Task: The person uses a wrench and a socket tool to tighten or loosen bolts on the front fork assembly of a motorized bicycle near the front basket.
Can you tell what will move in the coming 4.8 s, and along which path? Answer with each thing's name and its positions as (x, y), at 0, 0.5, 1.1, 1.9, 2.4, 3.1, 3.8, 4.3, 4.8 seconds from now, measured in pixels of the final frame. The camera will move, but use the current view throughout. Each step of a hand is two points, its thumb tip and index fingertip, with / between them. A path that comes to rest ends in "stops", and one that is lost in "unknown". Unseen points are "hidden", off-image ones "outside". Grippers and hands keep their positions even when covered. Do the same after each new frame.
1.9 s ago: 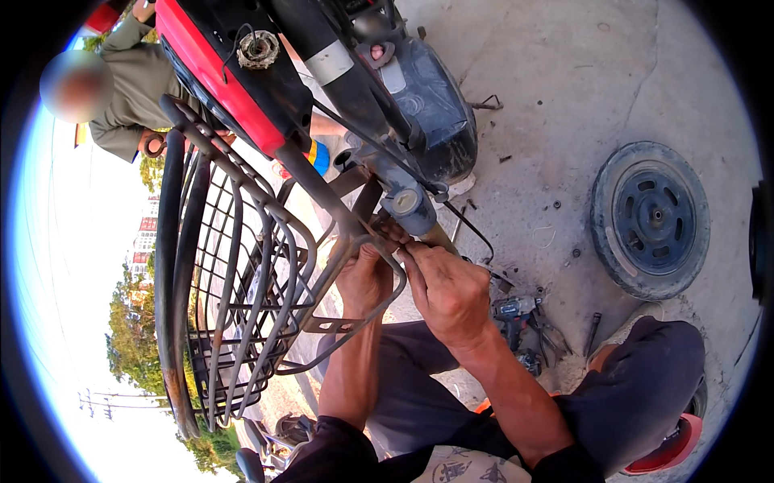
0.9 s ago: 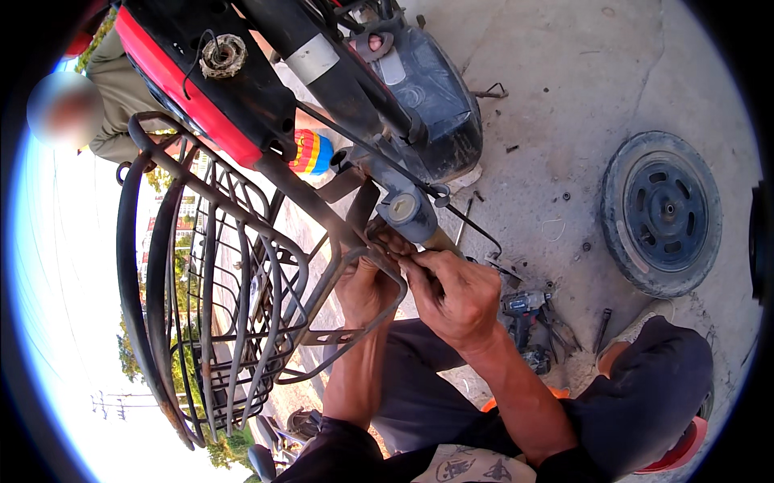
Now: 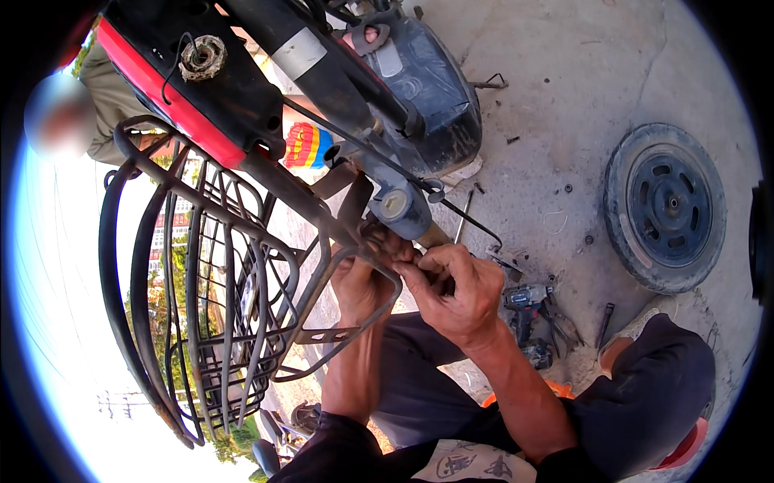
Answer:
left hand: (369, 249)/(373, 242) (369, 243)/(370, 225) (370, 250)/(371, 231) (368, 245)/(372, 216) (366, 251)/(381, 238) (370, 234)/(366, 203) (366, 232)/(387, 231) (364, 221)/(392, 232) (366, 212)/(408, 227)
right hand: (404, 269)/(427, 267) (407, 265)/(428, 264) (406, 268)/(433, 261) (410, 265)/(429, 265) (403, 251)/(429, 175) (389, 245)/(376, 203) (407, 240)/(396, 172) (587, 236)/(595, 227) (555, 337)/(572, 316)

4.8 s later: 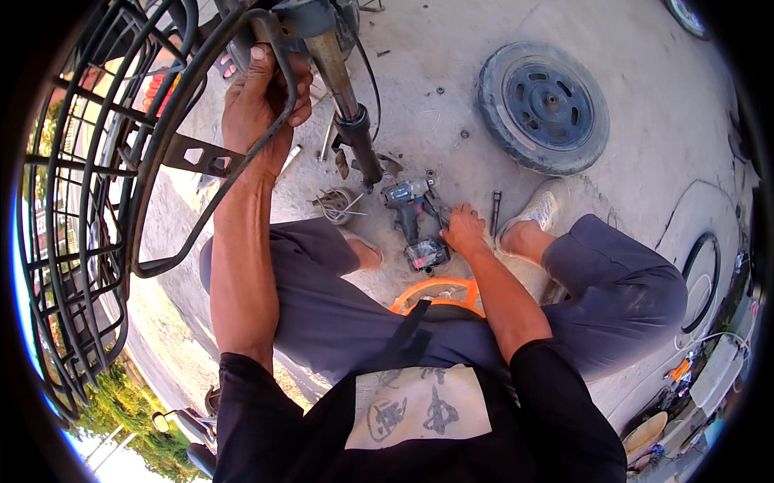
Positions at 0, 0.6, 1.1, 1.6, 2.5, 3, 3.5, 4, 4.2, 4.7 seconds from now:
steel open-end wrench: hidden hidden hidden (546, 32) (395, 52) (379, 23) (344, 38) (336, 47) (338, 70) (346, 58)
dark-handled pliers: (450, 217) (459, 204) stops
left hand: (256, 48)/(297, 65) (262, 64)/(294, 85) (263, 62)/(299, 88) (269, 52)/(315, 63) (263, 97)/(274, 98) (268, 84)/(276, 101) (260, 81)/(292, 97) (260, 77)/(289, 105) (265, 81)/(288, 108) (276, 81)/(291, 100)
right hand: (446, 234)/(458, 211) (442, 223)/(441, 216) (451, 214)/(453, 210) (559, 18)/(528, 47) (483, 121)/(433, 41) (454, 81)/(421, 23) (400, 106)/(396, 59) (396, 107)/(396, 68) (401, 126)/(396, 92) (395, 107)/(405, 82)

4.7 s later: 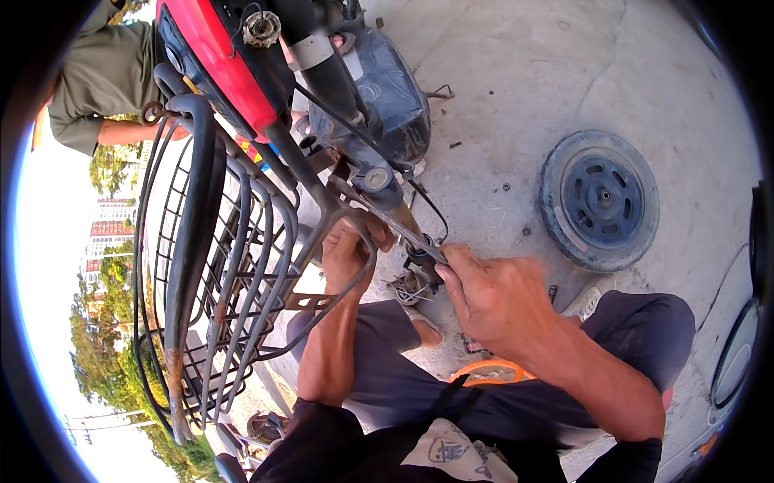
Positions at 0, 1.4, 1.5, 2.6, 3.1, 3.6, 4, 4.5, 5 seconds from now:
steel open-end wrench: (411, 237) (432, 256) (432, 254) (435, 260) (431, 250) (422, 264) (410, 266) stops
left hand: (359, 220)/(372, 237) (340, 231)/(370, 247) (337, 229)/(369, 248) (337, 235)/(373, 246) (334, 223)/(369, 240) (352, 216)/(380, 228) (367, 214)/(373, 235) (360, 211)/(376, 230) (356, 212)/(376, 228)
right hand: (444, 280)/(452, 261) (474, 287)/(477, 268) (477, 284)/(478, 263) (468, 283)/(467, 258) (458, 270)/(458, 263) (429, 286)/(405, 270) (421, 286)/(396, 275) stops

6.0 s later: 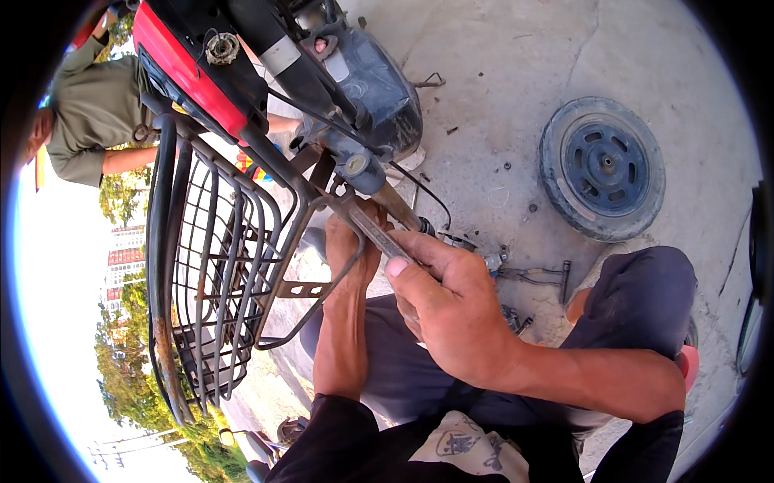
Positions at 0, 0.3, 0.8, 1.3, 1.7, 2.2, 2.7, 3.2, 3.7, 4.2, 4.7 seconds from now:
steel open-end wrench: (389, 246) (402, 229) (384, 250) (389, 246) (419, 222) (424, 205) (409, 202) (382, 198) (419, 216) (391, 220) (404, 209)
left hand: (358, 208)/(368, 221) (347, 206)/(364, 220) (355, 206)/(367, 225) (339, 207)/(371, 219) (350, 209)/(364, 217) (338, 209)/(365, 225) (330, 211)/(366, 223) (336, 211)/(365, 233) (337, 214)/(364, 231) (336, 216)/(366, 230) (340, 210)/(366, 223)
right hand: (394, 261)/(375, 243) (420, 244)/(392, 248) (389, 271)/(369, 248) (403, 261)/(382, 247) (443, 234)/(447, 258) (457, 238)/(450, 209) (444, 242)/(442, 211) (439, 248)/(432, 206) (466, 240)/(456, 217) (432, 252)/(426, 226) (437, 226)/(425, 207)

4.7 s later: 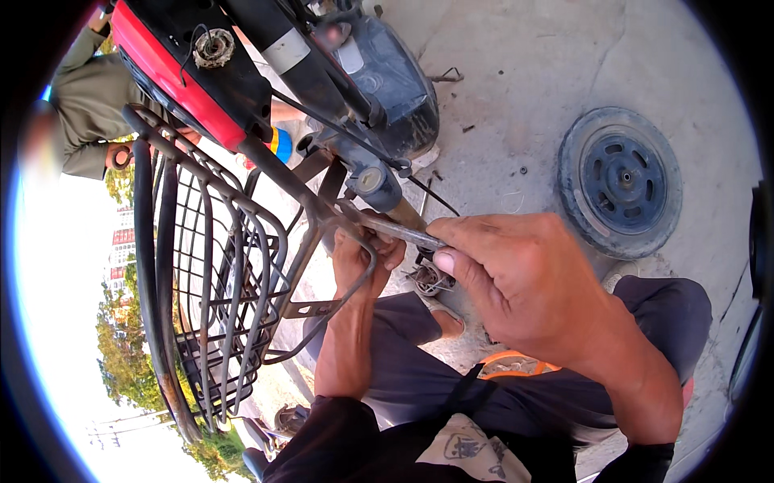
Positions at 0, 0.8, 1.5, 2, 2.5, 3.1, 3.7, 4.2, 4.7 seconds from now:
steel open-end wrench: (422, 239) (440, 228) (405, 242) (427, 235) (475, 220) (416, 242) (391, 236) hidden hidden
left hand: (350, 221)/(377, 235) (339, 225)/(373, 241) (345, 224)/(373, 240) (343, 222)/(378, 239) (341, 214)/(380, 241) (347, 211)/(383, 231) (343, 214)/(360, 214) (351, 188)/(370, 185) (334, 193)/(355, 195)
right hand: (457, 261)/(446, 239) (481, 245)/(467, 224) (442, 278)/(435, 239) (475, 262)/(465, 231) (513, 249)/(506, 240) (457, 285)/(450, 247) (429, 293)/(420, 229) (417, 274)/(431, 228) (480, 257)/(500, 233)

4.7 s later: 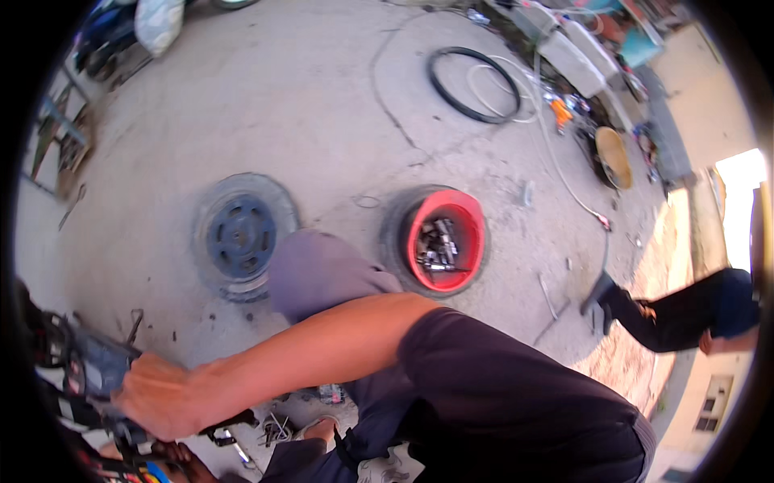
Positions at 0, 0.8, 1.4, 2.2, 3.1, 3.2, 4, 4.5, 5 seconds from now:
steel open-end wrench: hidden (111, 350) (109, 362) (148, 434) (147, 430) (148, 425) (138, 436) (159, 446) (159, 441)
left hand: (154, 456)/(159, 447) (140, 427)/(141, 414) (142, 428)/(141, 413) (154, 448)/(168, 440) (162, 459)/(175, 451) (161, 459)/(177, 453) (159, 458)/(178, 451) (158, 461)/(178, 457) (158, 458)/(173, 448)
right hand: (149, 418)/(143, 402) (113, 349)/(110, 338) (111, 361)/(112, 352) (177, 429)/(145, 425) (162, 419)/(148, 417) (161, 415)/(151, 415) (152, 431)/(135, 426) (188, 433)/(166, 429) (182, 434)/(160, 427)

